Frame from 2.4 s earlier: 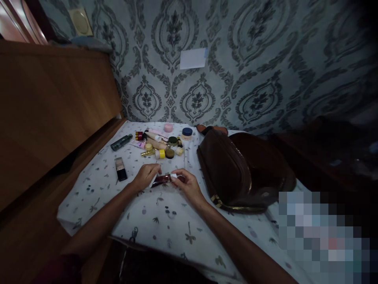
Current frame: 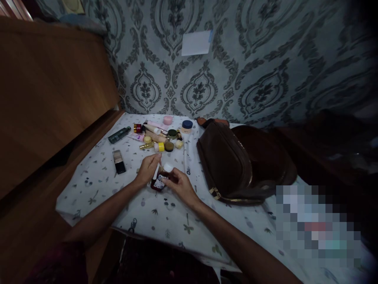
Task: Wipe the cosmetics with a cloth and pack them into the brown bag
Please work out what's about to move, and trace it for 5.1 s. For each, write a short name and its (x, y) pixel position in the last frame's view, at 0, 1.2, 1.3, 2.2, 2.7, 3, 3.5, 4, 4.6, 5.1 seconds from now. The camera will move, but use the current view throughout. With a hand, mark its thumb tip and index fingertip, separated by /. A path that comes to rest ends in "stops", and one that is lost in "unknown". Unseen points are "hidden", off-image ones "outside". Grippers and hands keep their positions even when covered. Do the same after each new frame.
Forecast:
amber bottle with white cap: (161, 178) (175, 166) (175, 166) (169, 178) (165, 180) (164, 179) (159, 181) (166, 177) (164, 171) (164, 169)
white wiping cloth: (155, 174) (161, 178) (162, 176) (159, 175) (150, 179) (149, 179) (148, 179) (152, 186) (149, 177) (147, 179)
left hand: (162, 153)/(160, 165) (167, 160)/(169, 163) (170, 163)/(170, 164) (166, 163)/(167, 166) (164, 159)/(155, 169) (163, 159)/(158, 169) (165, 160)/(161, 167) (171, 163)/(166, 170) (164, 155)/(161, 165) unknown
right hand: (161, 178)/(164, 175) (178, 162)/(173, 165) (179, 162)/(173, 165) (167, 186)/(165, 166) (166, 187)/(162, 170) (165, 187)/(160, 169) (165, 187)/(158, 173) (161, 188)/(166, 166) (171, 175)/(172, 165) (172, 176)/(174, 171)

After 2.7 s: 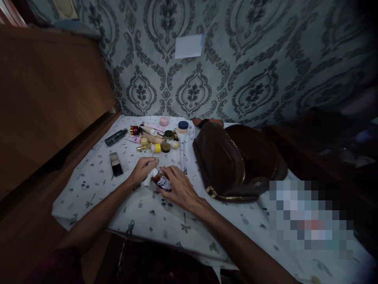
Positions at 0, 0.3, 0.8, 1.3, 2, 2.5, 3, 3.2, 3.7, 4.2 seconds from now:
amber bottle with white cap: (161, 181) (161, 180) (156, 181) (162, 178) (160, 171) (160, 169) (159, 175) (169, 180) (160, 178) (169, 175)
white wiping cloth: (146, 180) (145, 180) (145, 180) (149, 186) (146, 178) (144, 180) (142, 182) (157, 185) (142, 193) (153, 197)
left hand: (160, 160)/(152, 170) (159, 159)/(154, 170) (161, 160)/(157, 167) (167, 163)/(163, 170) (160, 156)/(158, 166) unknown
right hand: (163, 187)/(159, 170) (162, 187)/(157, 170) (162, 188)/(155, 173) (158, 188)/(161, 166) (166, 175)/(167, 165) (167, 176)/(170, 171) (167, 181)/(168, 174) (165, 183)/(166, 177) (167, 178)/(167, 173) (168, 176)/(169, 173)

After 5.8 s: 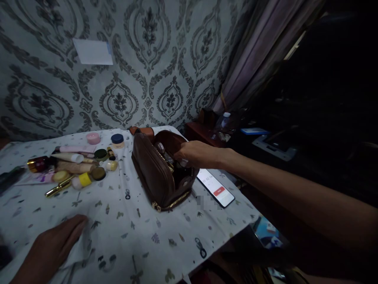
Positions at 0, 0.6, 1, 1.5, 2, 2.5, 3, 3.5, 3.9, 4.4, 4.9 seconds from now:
white wiping cloth: (79, 252) (77, 252) (74, 258) (73, 259) (74, 258) (78, 252) (74, 257) (66, 265) (57, 280) (2, 262) (14, 243)
beige foundation bottle with black cap: (4, 254) (4, 254) (4, 254) (4, 254) (4, 254) (4, 254) (4, 254) (4, 254) (4, 254) (7, 257) (10, 259)
left hand: (77, 228)/(86, 220) (79, 228)/(85, 219) (81, 226)/(87, 219) (80, 225)/(86, 221) (80, 225)/(86, 220) (80, 226)/(86, 220) (81, 224)/(86, 223) (77, 233)/(83, 219) (66, 256)/(80, 237) (5, 231)/(4, 218) (14, 223)/(11, 217)
right hand: (185, 162)/(180, 164) (186, 159)/(179, 163) (184, 163)/(181, 162) (178, 164)/(178, 164) stops

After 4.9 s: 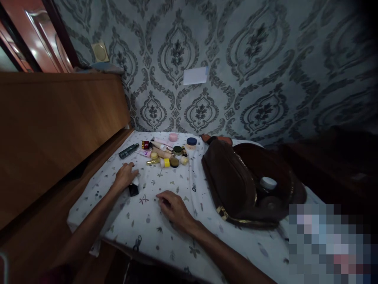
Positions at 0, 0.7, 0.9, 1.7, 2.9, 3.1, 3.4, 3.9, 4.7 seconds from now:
white wiping cloth: (135, 180) (150, 185) (156, 189) (181, 182) (169, 172) (168, 172) (168, 173) (171, 175) (175, 174)
beige foundation bottle with black cap: (133, 186) (159, 195) (165, 192) (187, 176) (176, 192) (176, 193) (176, 192) (177, 194) (181, 190)
left hand: (137, 170)/(135, 167) (151, 179)/(154, 176) (159, 192)/(162, 180) (182, 186)/(184, 173) (174, 170)/(175, 175) (174, 169)/(174, 175) (174, 169)/(174, 175) (175, 171)/(173, 178) (176, 173)/(179, 172)
right hand: (161, 203)/(156, 199) (163, 205)/(161, 196) (167, 198)/(165, 188) (187, 174)/(185, 174) (172, 189)/(171, 189) (173, 190)/(170, 186) (172, 189)/(170, 189) (172, 189)/(171, 185) (180, 183)/(178, 184)

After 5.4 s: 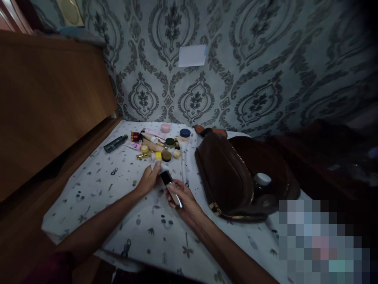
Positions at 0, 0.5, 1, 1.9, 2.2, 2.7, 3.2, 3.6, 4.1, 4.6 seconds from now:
white wiping cloth: (157, 168) (169, 173) (162, 168) (166, 168) (164, 165) (177, 179) (185, 189) (162, 175) (166, 167) (188, 192)
beige foundation bottle with black cap: (172, 189) (178, 187) (177, 184) (178, 183) (177, 183) (183, 179) (183, 175) (177, 186) (179, 183) (185, 175)
left hand: (160, 161)/(162, 173) (169, 181)/(177, 170) (166, 167)/(172, 164) (164, 176)/(174, 164) (166, 171)/(172, 162) (173, 190)/(187, 179) (177, 202)/(194, 193) (166, 171)/(173, 165) (166, 173)/(173, 162) (179, 206)/(197, 202)
right hand: (169, 185)/(171, 183) (177, 177)/(175, 181) (177, 179)/(176, 178) (177, 177)/(176, 176) (177, 176)/(174, 176) (183, 173)/(183, 173) (186, 172)/(184, 176) (177, 182)/(175, 179) (179, 175)/(176, 176) (184, 172)/(184, 176)

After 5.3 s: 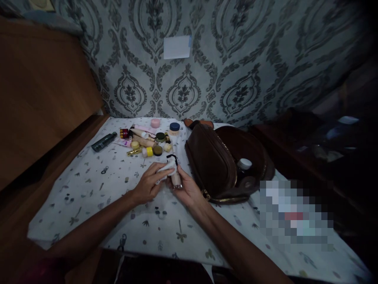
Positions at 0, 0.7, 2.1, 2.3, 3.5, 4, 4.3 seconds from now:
white wiping cloth: (167, 170) (165, 165) (174, 185) (167, 168) (176, 188) (172, 177) (169, 181)
left hand: (164, 179)/(176, 170) (161, 173)/(172, 163) (169, 186)/(178, 191) (163, 172)/(172, 168) (171, 190)/(174, 191) (163, 182)/(176, 178) (162, 179)/(172, 183)

